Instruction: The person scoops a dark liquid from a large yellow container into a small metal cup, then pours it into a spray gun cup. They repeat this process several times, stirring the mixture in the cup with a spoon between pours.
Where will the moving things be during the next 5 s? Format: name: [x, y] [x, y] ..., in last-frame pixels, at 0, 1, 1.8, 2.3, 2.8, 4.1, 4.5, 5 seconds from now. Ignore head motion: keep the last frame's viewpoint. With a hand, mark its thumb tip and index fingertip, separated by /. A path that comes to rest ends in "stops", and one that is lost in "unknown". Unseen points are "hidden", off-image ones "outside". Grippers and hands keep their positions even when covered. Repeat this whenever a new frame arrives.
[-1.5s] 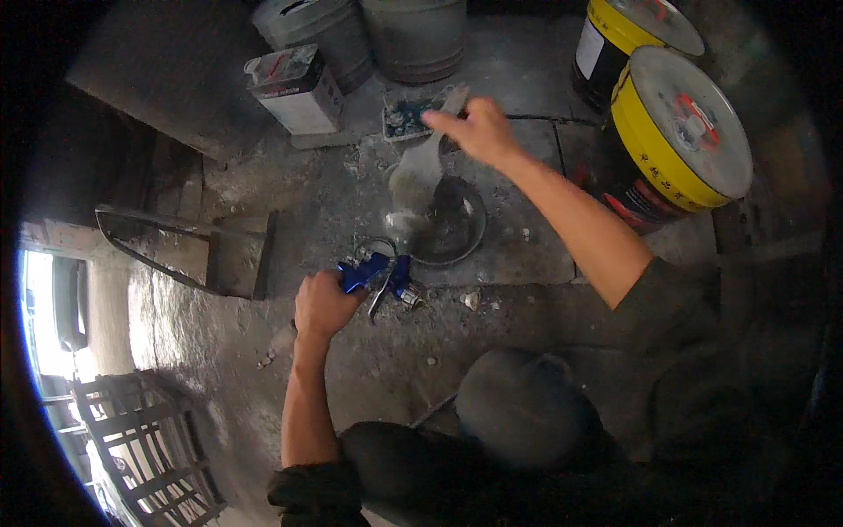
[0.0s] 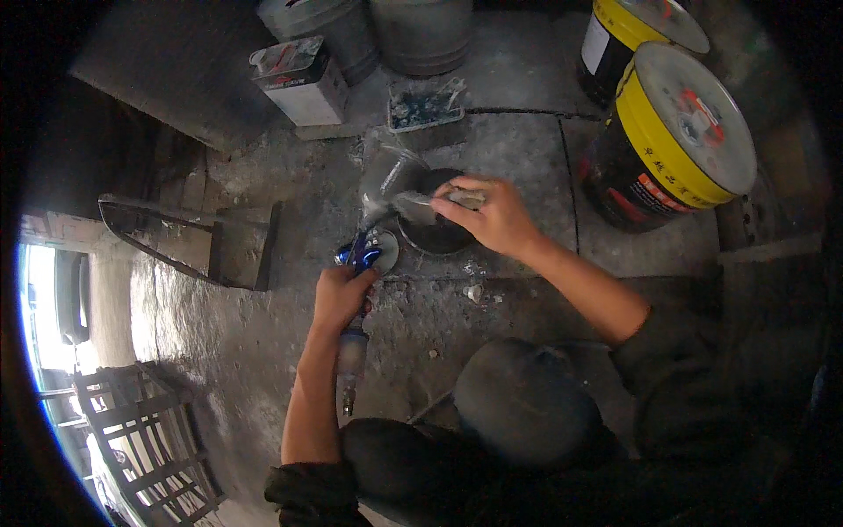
blue spray gun with metal cup: [361, 253] [358, 226] [319, 254] [330, 260] [341, 276] [362, 267] [342, 266] [342, 260]
flat paint brush: [427, 204] [417, 149] [462, 197] [440, 171] [450, 210] [448, 182] [453, 206] [439, 169]
left hand: [376, 271]/[368, 289] [349, 281]/[337, 259] [318, 295]/[306, 281] [328, 294]/[316, 293] [332, 294]/[315, 306] [340, 271]/[340, 313] [321, 277]/[335, 305] [327, 276]/[338, 303]
right hand: [442, 205]/[450, 199] [429, 114]/[443, 131] [471, 172]/[474, 186] [455, 163]/[450, 167] [452, 221]/[463, 210] [458, 181]/[464, 185] [460, 203]/[468, 195] [459, 170]/[459, 174]

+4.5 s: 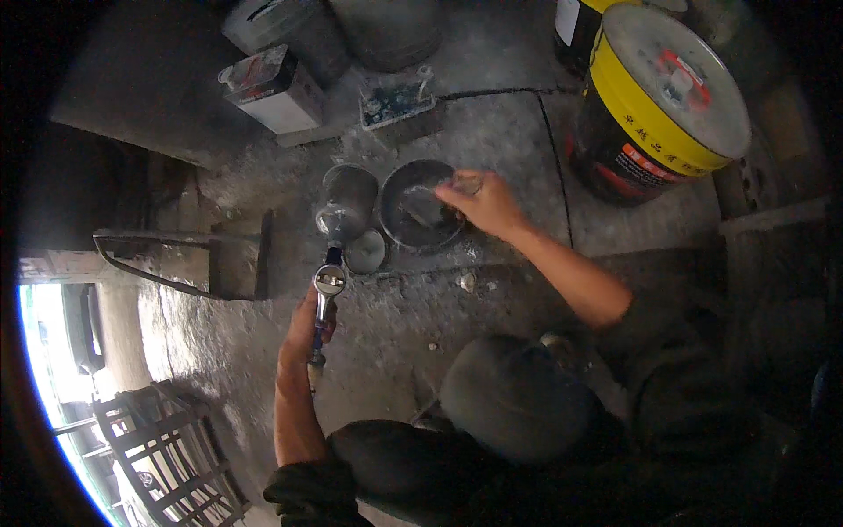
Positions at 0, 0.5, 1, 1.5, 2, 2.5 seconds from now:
blue spray gun with metal cup: [331, 269] [329, 263] [326, 254] [319, 254] [295, 252] [308, 261]
flat paint brush: [432, 198] [412, 162] [434, 210] [392, 194] [444, 158] [449, 196]
left hand: [310, 282]/[328, 308] [315, 281]/[329, 305] [338, 282]/[333, 286] [335, 288]/[317, 281] [306, 293]/[288, 274] [312, 299]/[299, 287]
right hand: [438, 194]/[447, 184] [432, 161]/[434, 164] [440, 233]/[443, 216] [398, 184]/[410, 180] [442, 136]/[459, 145] [447, 176]/[461, 182]

